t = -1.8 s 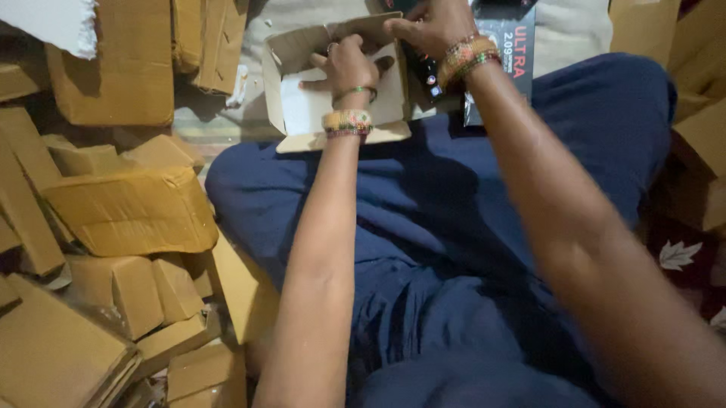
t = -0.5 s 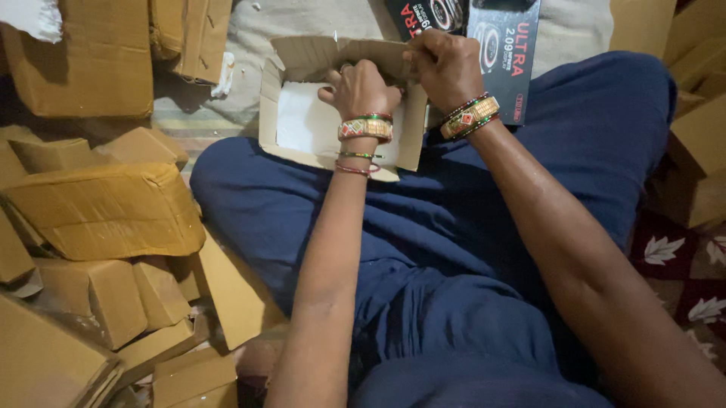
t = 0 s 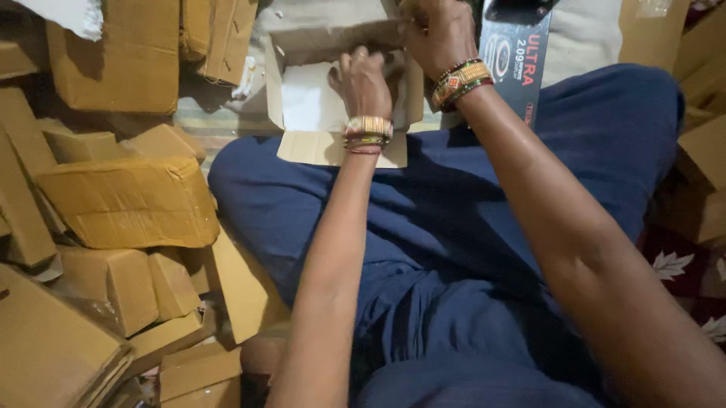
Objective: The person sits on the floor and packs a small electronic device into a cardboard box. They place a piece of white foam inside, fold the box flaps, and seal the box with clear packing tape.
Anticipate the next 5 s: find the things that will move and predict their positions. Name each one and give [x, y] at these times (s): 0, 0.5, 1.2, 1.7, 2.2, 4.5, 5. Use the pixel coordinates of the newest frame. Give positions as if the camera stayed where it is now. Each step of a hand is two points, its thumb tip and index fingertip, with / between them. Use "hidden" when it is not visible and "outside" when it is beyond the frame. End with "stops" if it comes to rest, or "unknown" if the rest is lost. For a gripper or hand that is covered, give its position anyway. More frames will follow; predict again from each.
small brown cardboard box with yellow tape: [343, 91] [352, 93] [369, 78] [369, 86] [370, 102] [347, 73] [348, 71]
black ULTRA smartwatch box: [513, 66] [513, 66] [513, 54] [529, 28] [349, 57] [333, 73] [341, 71]
white foam liner piece: [329, 96] [337, 99] [373, 76] [356, 101] [356, 101] hidden hidden
left hand: [374, 63]/[380, 57] [396, 74]/[399, 53] [380, 102]/[368, 54] [466, 156]/[448, 74] [459, 155]/[439, 88] [381, 93]/[378, 44] [383, 100]/[372, 35]
right hand: [406, 21]/[412, 11] [430, 58]/[444, 57] [492, 76]/[547, 44] [560, 28]/outside [368, 33]/[372, 9] [428, 16]/[441, 13] [413, 40]/[425, 14]

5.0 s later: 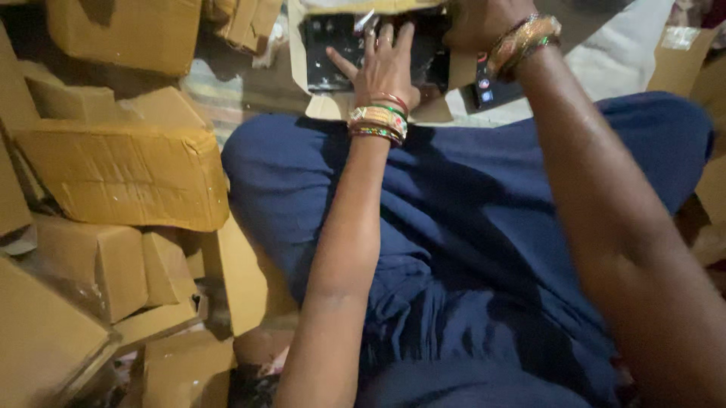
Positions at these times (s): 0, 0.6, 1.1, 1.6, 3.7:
small brown cardboard box with yellow tape: [374, 57] [390, 47] [403, 39] [391, 22] [386, 12]
black ULTRA smartwatch box: [377, 54] [389, 36] stops
left hand: [407, 93]/[407, 23] [423, 82]/[391, 4] [405, 29]/outside [382, 59]/outside [395, 0]/outside
right hand: [445, 35]/[460, 11] [512, 20]/outside [473, 58]/[496, 25] outside outside

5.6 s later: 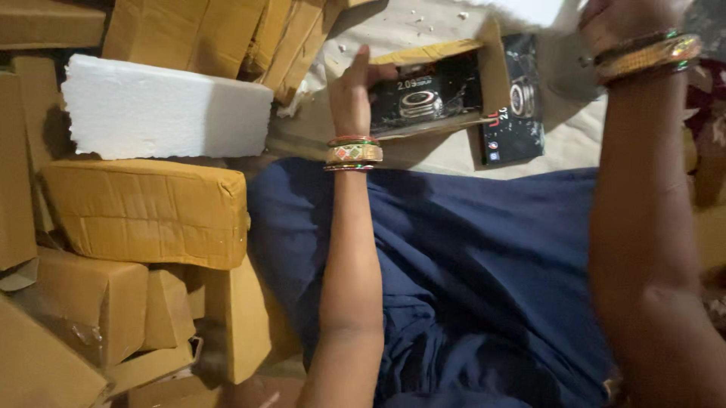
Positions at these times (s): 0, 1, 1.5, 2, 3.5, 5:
small brown cardboard box with yellow tape: [425, 91] [432, 122] [427, 126] [422, 128] [390, 100] [390, 100]
white foam sheet with ragged edges: [528, 9] [451, 60] [457, 58] [460, 61] [485, 64] [452, 147]
left hand: [359, 52]/[378, 59] [382, 69]/[370, 79] [395, 77]/[376, 85] [393, 76]/[374, 91] [437, 73]/[443, 32] [455, 88]/[450, 91]
right hand: outside [526, 37]/[525, 27] [514, 31]/[535, 6] [512, 30]/[538, 7] unknown

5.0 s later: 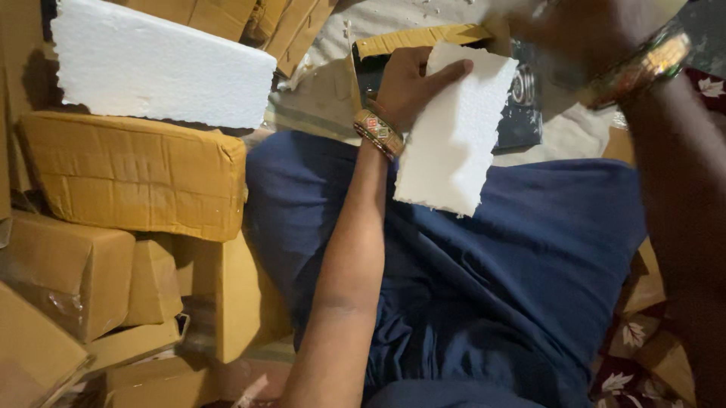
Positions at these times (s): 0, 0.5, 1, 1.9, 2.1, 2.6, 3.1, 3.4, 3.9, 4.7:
small brown cardboard box with yellow tape: [414, 62] [414, 62] [433, 88] [416, 75] [417, 76] [439, 78] [435, 73] [430, 72] [433, 74] [444, 73]
white foam sheet with ragged edges: [456, 129] [483, 53] [435, 35] [419, 70] [418, 71] [421, 80] [414, 77] [408, 80] [423, 71] [426, 74]
left hand: [464, 66]/[457, 72] [396, 15]/[418, 41] [391, 97]/[384, 77] [369, 36]/[361, 49] [367, 55]/[361, 35] [357, 48]/[356, 37] [367, 66]/[351, 48] [350, 66]/[329, 47] [342, 62]/[332, 71] [375, 73]/[368, 77]
right hand: [502, 35]/[526, 5] [514, 27]/[532, 2] [490, 21]/[499, 3] [461, 48]/[437, 8] [443, 90]/[456, 42] [436, 98]/[438, 76] [435, 100]/[401, 11] [433, 99]/[400, 30] [416, 111]/[375, 59] [410, 111]/[388, 32]

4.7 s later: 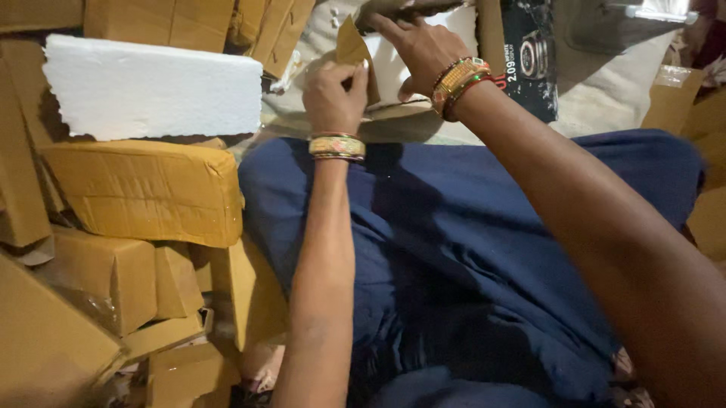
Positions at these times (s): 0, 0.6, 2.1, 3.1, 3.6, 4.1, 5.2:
left hand: [361, 62]/[355, 67] [366, 63]/[371, 49] [395, 141]/[377, 54] [388, 86]/outside [380, 85]/[389, 10] [372, 37]/outside [445, 105]/[439, 38]
right hand: [406, 96]/[373, 16] [411, 92]/outside [477, 87]/[466, 61] [457, 81]/[475, 29] [455, 84]/[452, 28] [452, 83]/[447, 29] [463, 84]/[456, 84]

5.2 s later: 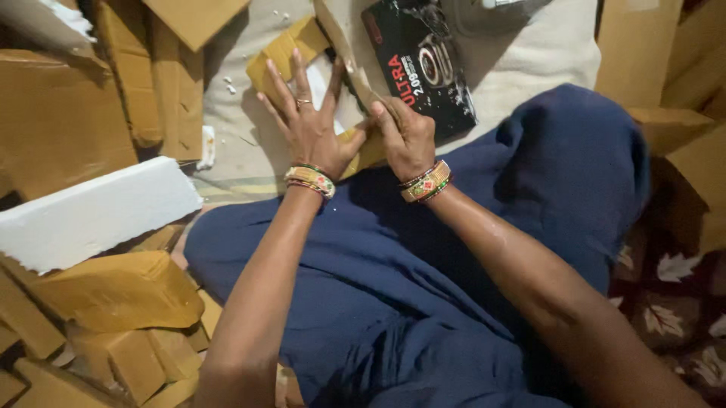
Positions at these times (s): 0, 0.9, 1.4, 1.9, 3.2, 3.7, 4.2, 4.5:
small brown cardboard box with yellow tape: [323, 96] [335, 103] [335, 104] [313, 118] [315, 111] [308, 98] [316, 99] [326, 100]
left hand: [377, 123]/[342, 58] [362, 124]/[362, 109] [354, 126]/[358, 106] [332, 130]/[320, 104] [346, 108]/[313, 67] [323, 99]/[298, 65] [277, 101]/[255, 82] [293, 108]/[294, 101]
right hand: [382, 102]/[379, 99] [364, 107]/[383, 97] [378, 70]/[373, 97] [353, 116]/[347, 107] [338, 91]/[339, 67] [324, 95]/[310, 57] [327, 98]/[303, 63] [334, 89]/[321, 50]

